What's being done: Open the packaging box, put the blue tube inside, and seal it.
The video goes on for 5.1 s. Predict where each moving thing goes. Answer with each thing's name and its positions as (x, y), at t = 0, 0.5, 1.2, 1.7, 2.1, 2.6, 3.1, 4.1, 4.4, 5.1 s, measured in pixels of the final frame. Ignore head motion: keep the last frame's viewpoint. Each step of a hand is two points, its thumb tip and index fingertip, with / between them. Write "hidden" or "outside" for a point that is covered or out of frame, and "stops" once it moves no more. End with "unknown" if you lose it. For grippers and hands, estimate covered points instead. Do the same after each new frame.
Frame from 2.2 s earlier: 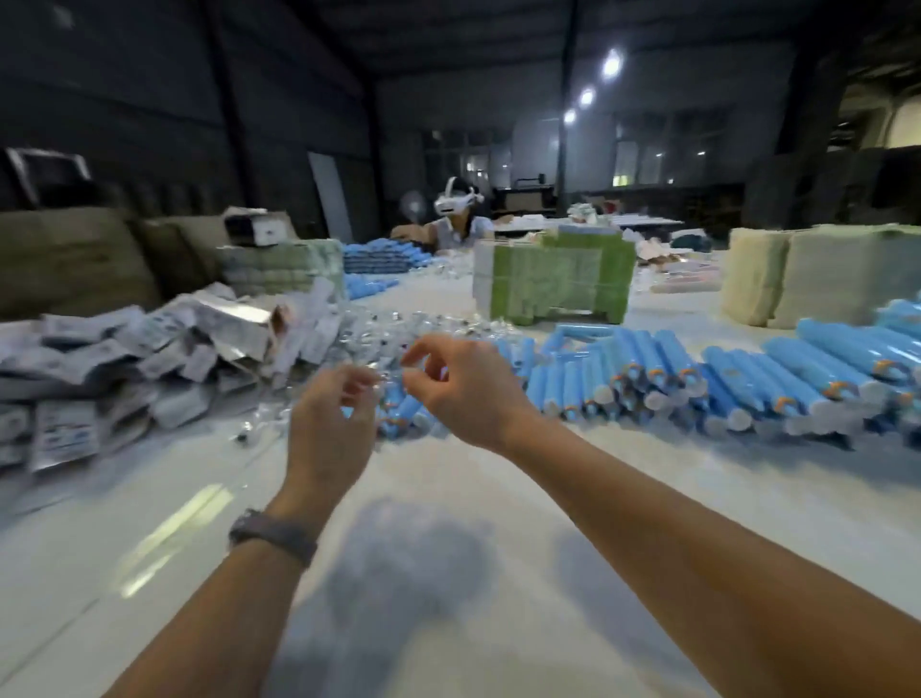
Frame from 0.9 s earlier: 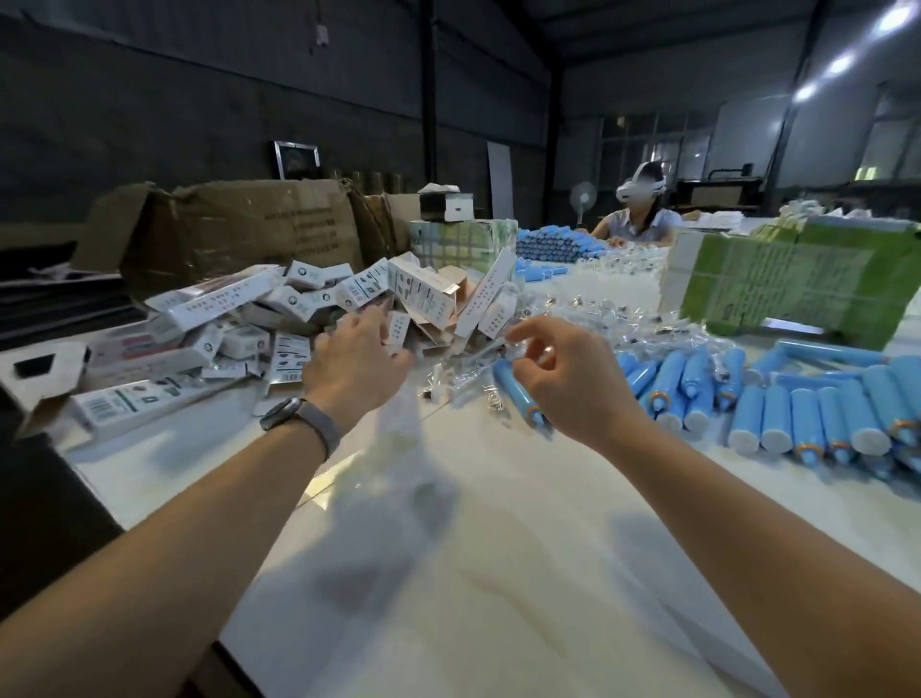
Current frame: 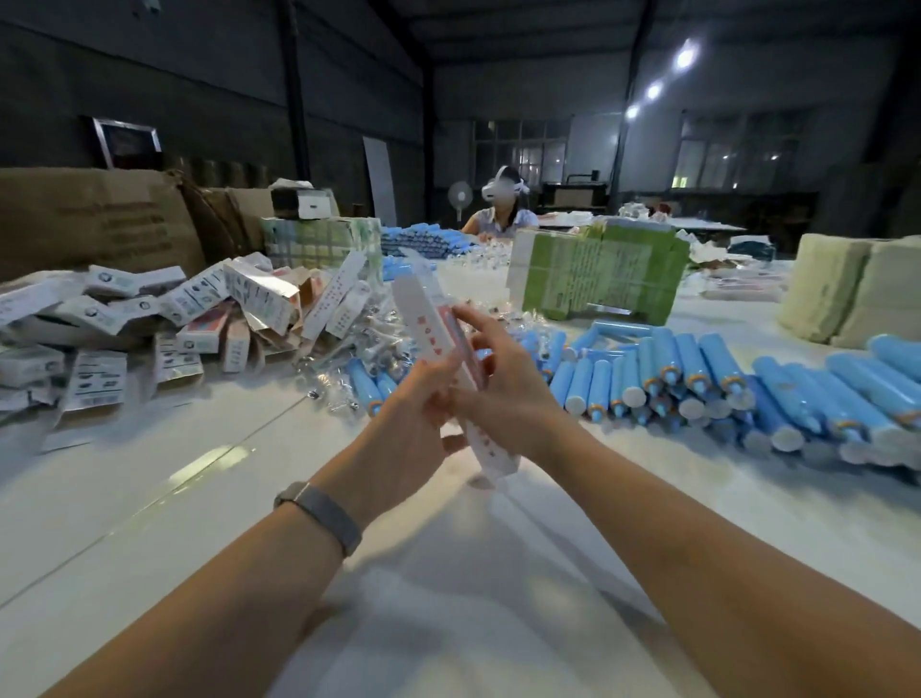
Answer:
white printed packaging box: (452, 371) (418, 369) (431, 371) (443, 362) (466, 363) (427, 348) (319, 317) (341, 324) (356, 323) (417, 328)
blue tube with orange ring: (560, 383) (563, 394) (567, 411) (538, 225) (506, 229) hidden hidden hidden hidden hidden
left hand: (467, 355)/(484, 348) (445, 357)/(411, 346) (488, 390)/(426, 351) (428, 347)/(440, 348) (454, 363)/(451, 348) (426, 344)/(416, 343) (330, 339)/(302, 329) (358, 341)/(336, 330) (370, 345)/(346, 332) (422, 355)/(411, 340)
right hand: (428, 391)/(447, 307) (529, 379)/(523, 367) (548, 412)/(570, 404) (539, 214)/(524, 218) (486, 261)/(540, 137) (431, 306)/(436, 322) (396, 388)/(397, 363) (432, 319)/(418, 317) (472, 251)/(478, 231) (440, 294)/(433, 290)

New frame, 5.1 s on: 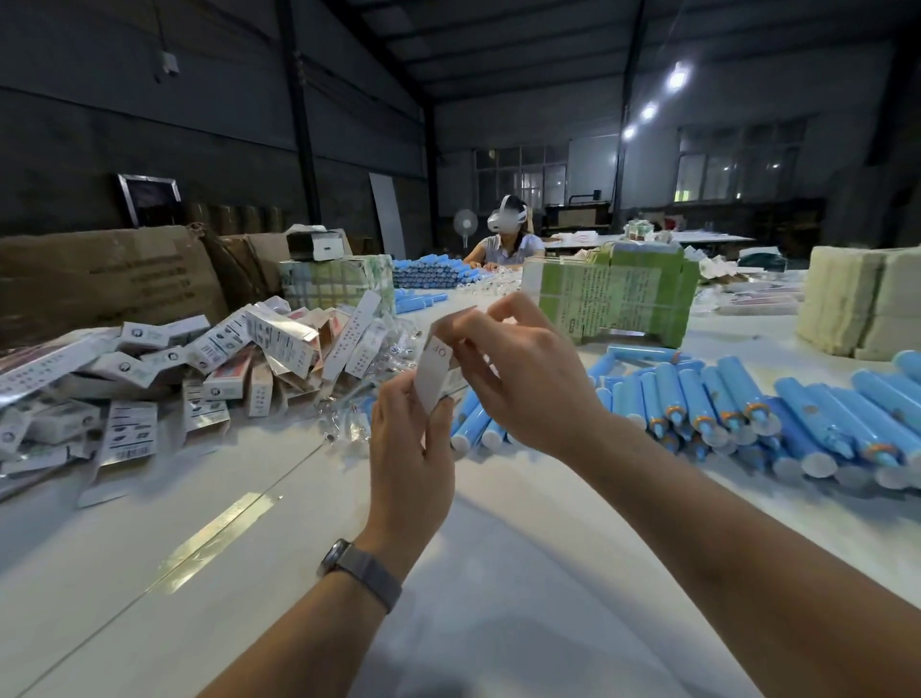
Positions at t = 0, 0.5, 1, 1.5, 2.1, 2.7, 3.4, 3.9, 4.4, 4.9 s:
white printed packaging box: (437, 377) (473, 430) (453, 438) (450, 437) (453, 444) stops
left hand: (442, 398)/(430, 384) (468, 399)/(440, 350) (416, 364)/(429, 362) (418, 361)/(429, 356) (422, 364)/(439, 358) (428, 357)/(435, 360) (431, 365)/(423, 348) (431, 366)/(430, 353) (428, 362)/(425, 359) (432, 367)/(432, 353)
right hand: (457, 340)/(451, 336) (459, 351)/(460, 322) (455, 366)/(448, 344) (456, 367)/(453, 354) (452, 363)/(451, 359) (441, 361)/(442, 358) (436, 345)/(430, 340) (440, 347)/(432, 351) (445, 363)/(458, 343) (449, 363)/(460, 349)

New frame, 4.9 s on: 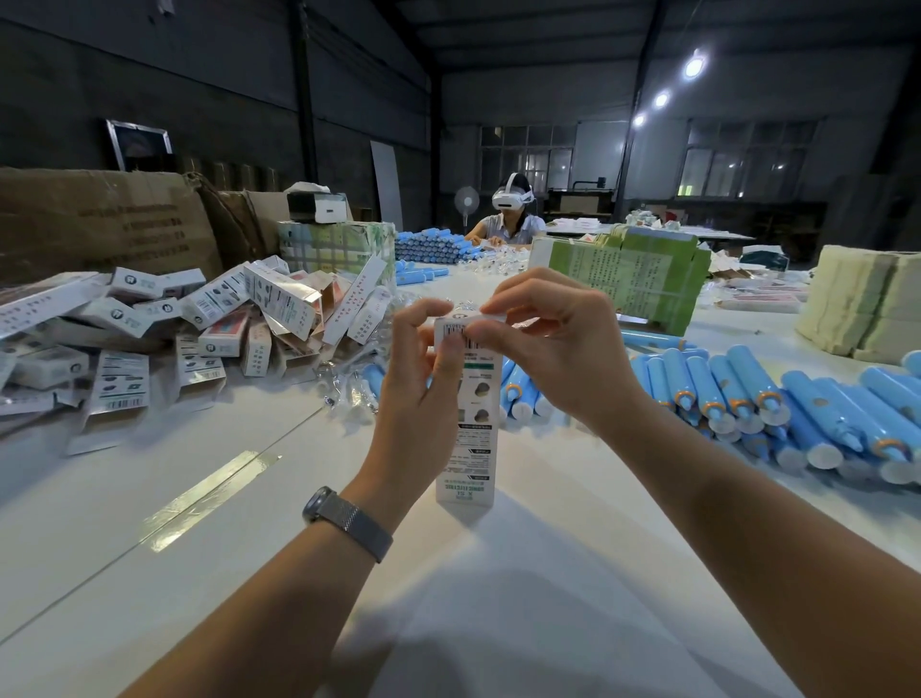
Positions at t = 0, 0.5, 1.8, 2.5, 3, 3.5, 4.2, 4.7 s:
white printed packaging box: (119, 383) (119, 383) (119, 383) (119, 383) (119, 383) (117, 372) (403, 330) (525, 383)

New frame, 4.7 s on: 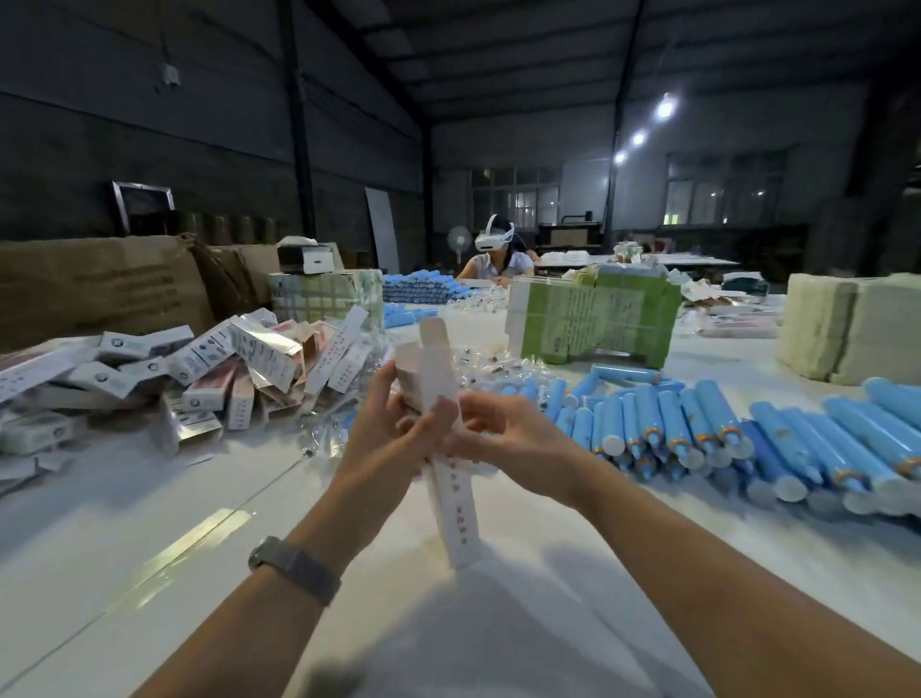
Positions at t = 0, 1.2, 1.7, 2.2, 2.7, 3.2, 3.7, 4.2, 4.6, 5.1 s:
white printed packaging box: (443, 449) (455, 444) (440, 441) (442, 429) (452, 414) (434, 419) (353, 385) (237, 371) (262, 370) (396, 396)
blue tube with orange ring: (581, 429) hidden (533, 364) (572, 287) (500, 299) (495, 299) hidden hidden hidden hidden
plastic-wrapped white brush head: hidden hidden hidden hidden hidden hidden hidden hidden (388, 386) (461, 357)
left hand: (462, 402)/(435, 358) (485, 456)/(444, 402) (408, 397)/(424, 371) (432, 410)/(429, 393) (444, 419)/(431, 401) (449, 419)/(429, 399) (372, 383)/(360, 376) (283, 385)/(256, 373) (311, 385)/(289, 367) (412, 414)/(401, 397)
right hand: (435, 438)/(423, 413) (545, 441)/(554, 445) (531, 395)/(519, 401) (536, 309)/(550, 286) (465, 321)/(510, 247) (463, 329)/(521, 226) (445, 352)/(439, 331) (343, 465)/(343, 458) (406, 362)/(394, 358) (505, 331)/(496, 312)

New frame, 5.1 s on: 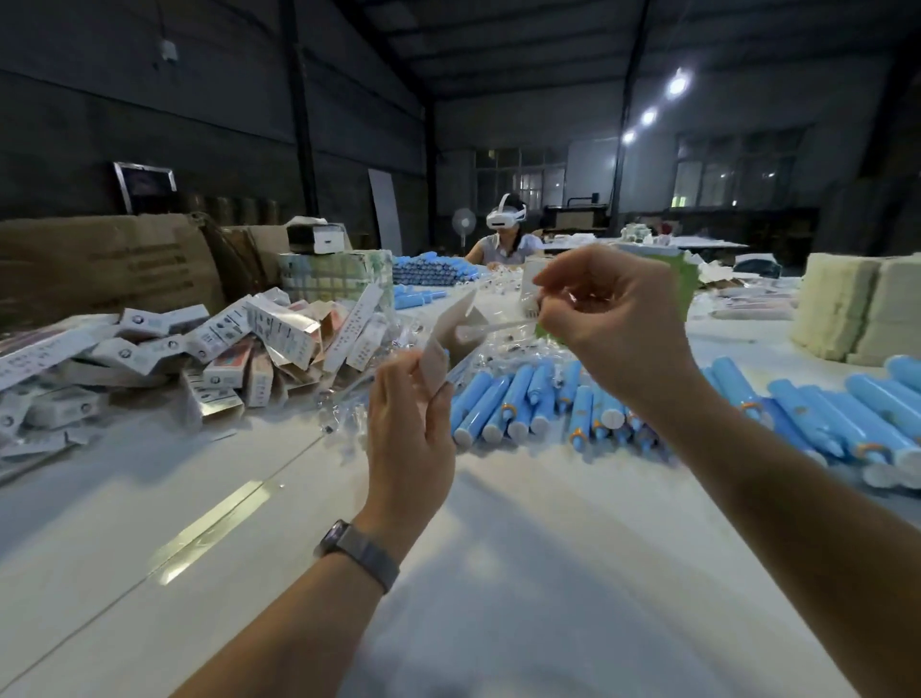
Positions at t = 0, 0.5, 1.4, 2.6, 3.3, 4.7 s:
white printed packaging box: (445, 360) (481, 393) (503, 430) (510, 446) stops
left hand: (441, 386)/(429, 370) (479, 397)/(470, 372) (492, 397)/(492, 349) (469, 367)/(489, 352) (478, 366)/(490, 351) (497, 376)/(482, 351)
right hand: (540, 302)/(534, 280) (508, 358)/(483, 334) (506, 368)/(509, 345) (505, 361)/(504, 357) (506, 361)/(496, 347) (498, 354)/(490, 352)

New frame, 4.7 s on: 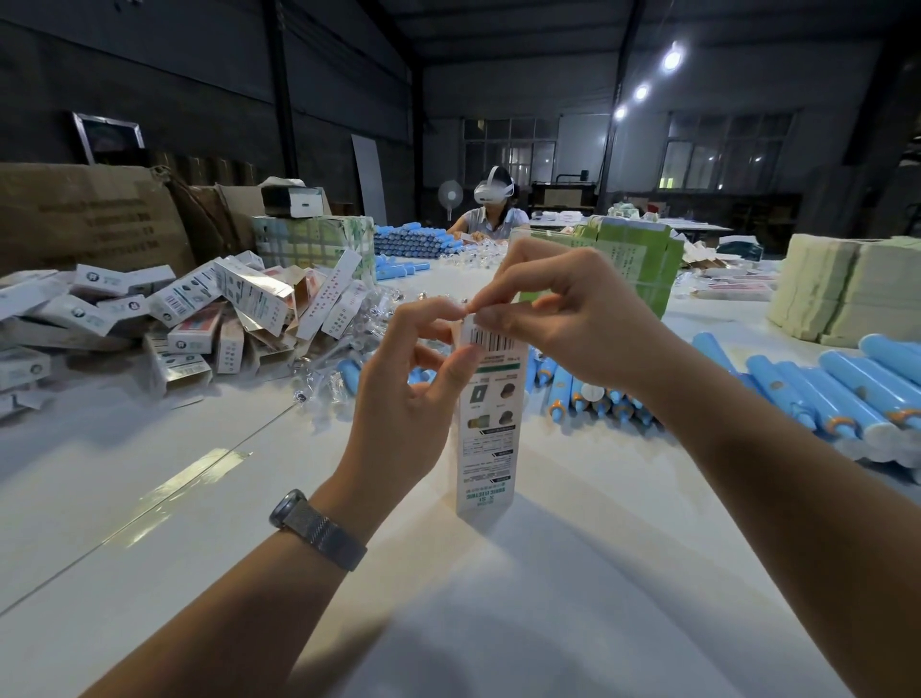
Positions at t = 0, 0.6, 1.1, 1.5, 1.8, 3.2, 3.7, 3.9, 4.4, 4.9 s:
left hand: (475, 339)/(460, 312) (475, 332)/(461, 323) (469, 335)/(462, 320) (457, 329)/(449, 320) (466, 329)/(459, 314) unknown
right hand: (477, 316)/(468, 314) (505, 320)/(494, 307) (504, 309)/(491, 308) (490, 333)/(496, 303) (498, 335)/(501, 314) unknown

